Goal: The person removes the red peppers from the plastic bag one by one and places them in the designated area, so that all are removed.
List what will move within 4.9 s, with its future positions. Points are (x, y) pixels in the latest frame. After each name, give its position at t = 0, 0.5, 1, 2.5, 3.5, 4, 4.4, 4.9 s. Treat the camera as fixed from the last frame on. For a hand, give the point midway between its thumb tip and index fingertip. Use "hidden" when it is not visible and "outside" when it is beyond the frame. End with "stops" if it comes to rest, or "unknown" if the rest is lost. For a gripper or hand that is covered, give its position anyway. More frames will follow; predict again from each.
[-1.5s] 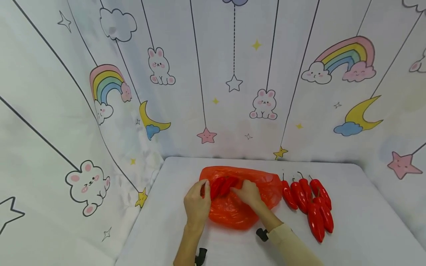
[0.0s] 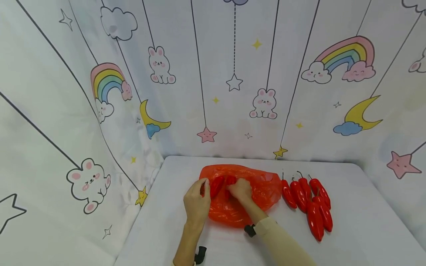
red pepper: (229, 184) (228, 187) (230, 189) (243, 198) (259, 203) (268, 206) (274, 208) (282, 210)
right hand: (232, 190) (231, 190) (232, 191) (247, 198) (263, 202) (271, 205) (277, 207) (286, 210)

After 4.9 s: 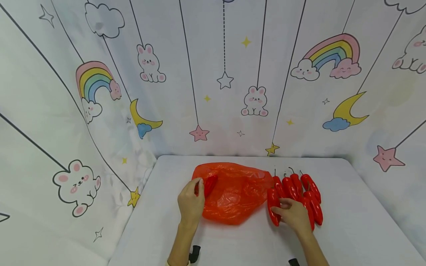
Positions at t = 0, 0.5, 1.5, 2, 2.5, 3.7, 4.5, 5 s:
red pepper: (274, 206) (284, 209) (295, 214) (297, 216) (297, 219) hidden (297, 220) (297, 220)
right hand: (278, 206) (288, 210) (300, 215) (302, 218) (305, 221) (279, 190) (250, 187) (233, 192)

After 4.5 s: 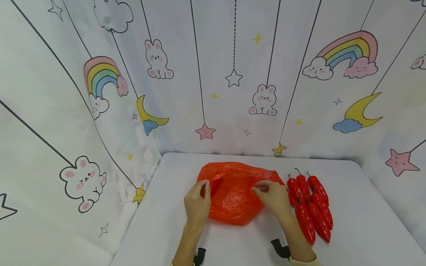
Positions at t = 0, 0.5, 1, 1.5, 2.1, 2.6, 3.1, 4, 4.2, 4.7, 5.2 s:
red pepper: (215, 187) (215, 187) (215, 187) (215, 187) (215, 187) (216, 185) (216, 185) (221, 186) (222, 186) (225, 187) (229, 189)
right hand: (257, 188) (239, 193) (229, 192) (225, 185) (218, 186) (218, 187) (218, 189) (224, 190) (225, 191) (229, 190) (233, 191)

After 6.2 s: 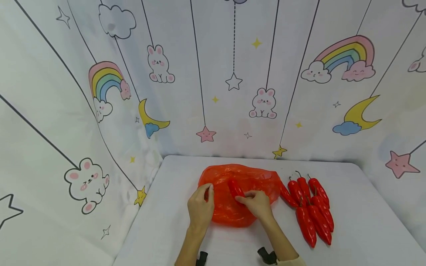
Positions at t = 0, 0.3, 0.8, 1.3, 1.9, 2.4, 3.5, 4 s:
red pepper: (236, 191) (238, 192) (241, 196) (247, 201) (257, 206) (267, 206) (288, 214) hidden
right hand: (242, 198) (243, 199) (247, 203) (252, 207) (261, 210) (272, 211) (294, 221) unknown

